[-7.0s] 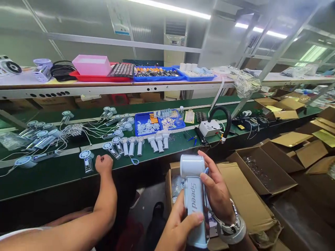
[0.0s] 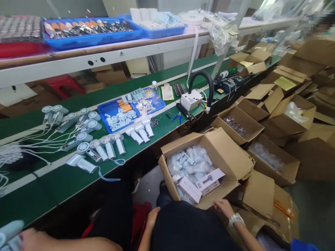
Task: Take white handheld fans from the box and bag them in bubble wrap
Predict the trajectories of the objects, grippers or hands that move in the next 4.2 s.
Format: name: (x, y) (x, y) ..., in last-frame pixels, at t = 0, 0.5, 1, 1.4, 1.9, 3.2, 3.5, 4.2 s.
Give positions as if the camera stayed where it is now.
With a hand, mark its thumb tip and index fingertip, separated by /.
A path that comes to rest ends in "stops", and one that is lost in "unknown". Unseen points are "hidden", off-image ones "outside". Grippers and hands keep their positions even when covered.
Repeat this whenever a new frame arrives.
white handheld fan: hidden hidden (189, 168) (185, 160) (183, 154) (162, 177) (167, 179) (185, 189)
white handheld fan with lettering: hidden hidden hidden hidden hidden hidden (196, 175) (210, 182)
right hand: (211, 194)/(214, 201) (189, 159)/(188, 156) (188, 168)/(190, 170) (191, 173)/(191, 167) (191, 165)/(190, 162) unknown

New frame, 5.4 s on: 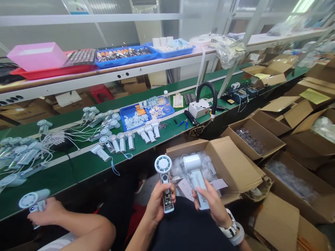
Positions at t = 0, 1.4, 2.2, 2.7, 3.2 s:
white handheld fan: (165, 181) (165, 187) (171, 190) (171, 190) (157, 193)
white handheld fan with lettering: (197, 180) (195, 189) (197, 189) (197, 190) (168, 186)
left hand: (171, 184)/(171, 180) (172, 189)/(173, 185) (182, 197)/(180, 191) (183, 198)/(181, 194) (169, 196)/(166, 188)
right hand: (196, 185)/(194, 185) (202, 200)/(191, 196) (202, 203)/(193, 197) (202, 204)/(191, 198) (168, 195)/(161, 186)

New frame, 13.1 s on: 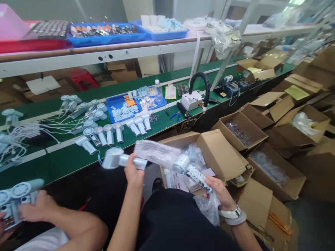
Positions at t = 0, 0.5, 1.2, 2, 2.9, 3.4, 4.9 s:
white handheld fan with lettering: (125, 160) (159, 162) (154, 162) (149, 169) (149, 169) (150, 169) (117, 204)
patterned handheld fan: (192, 172) (207, 162) (190, 167) (184, 173) (182, 174) (181, 174) (139, 171)
bubble wrap sleeve: (157, 153) (180, 158) hidden hidden hidden hidden hidden
crumpled bubble wrap bag: (208, 207) (216, 211) (203, 212) (199, 215) (199, 214) (199, 214) (165, 209)
left hand: (138, 155)/(134, 155) (170, 162)/(166, 160) (170, 166)/(164, 157) (167, 172)/(159, 157) (162, 167)/(157, 158) (162, 166)/(157, 158) (128, 195)/(127, 191)
right hand: (204, 179)/(199, 180) (217, 173)/(209, 178) (200, 181)/(196, 170) (193, 189)/(192, 175) (192, 193)/(191, 175) (190, 197)/(189, 176) (155, 169)/(139, 184)

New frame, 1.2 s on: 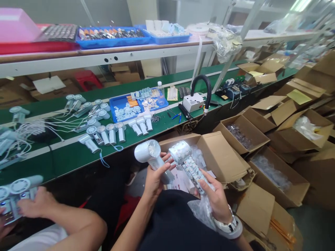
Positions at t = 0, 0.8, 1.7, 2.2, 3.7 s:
white handheld fan with lettering: (155, 160) (150, 166) (150, 166) (150, 167) (118, 201)
patterned handheld fan: (191, 166) (184, 172) (182, 173) (181, 173) (140, 168)
crumpled bubble wrap bag: (203, 211) (198, 214) (198, 213) (198, 213) (165, 206)
left hand: (170, 164)/(165, 156) (168, 169)/(160, 155) (163, 165)/(158, 156) (163, 164)/(158, 157) (129, 192)/(127, 189)
right hand: (199, 180)/(196, 169) (193, 187)/(192, 174) (192, 192)/(191, 175) (189, 195)/(189, 175) (156, 168)/(140, 181)

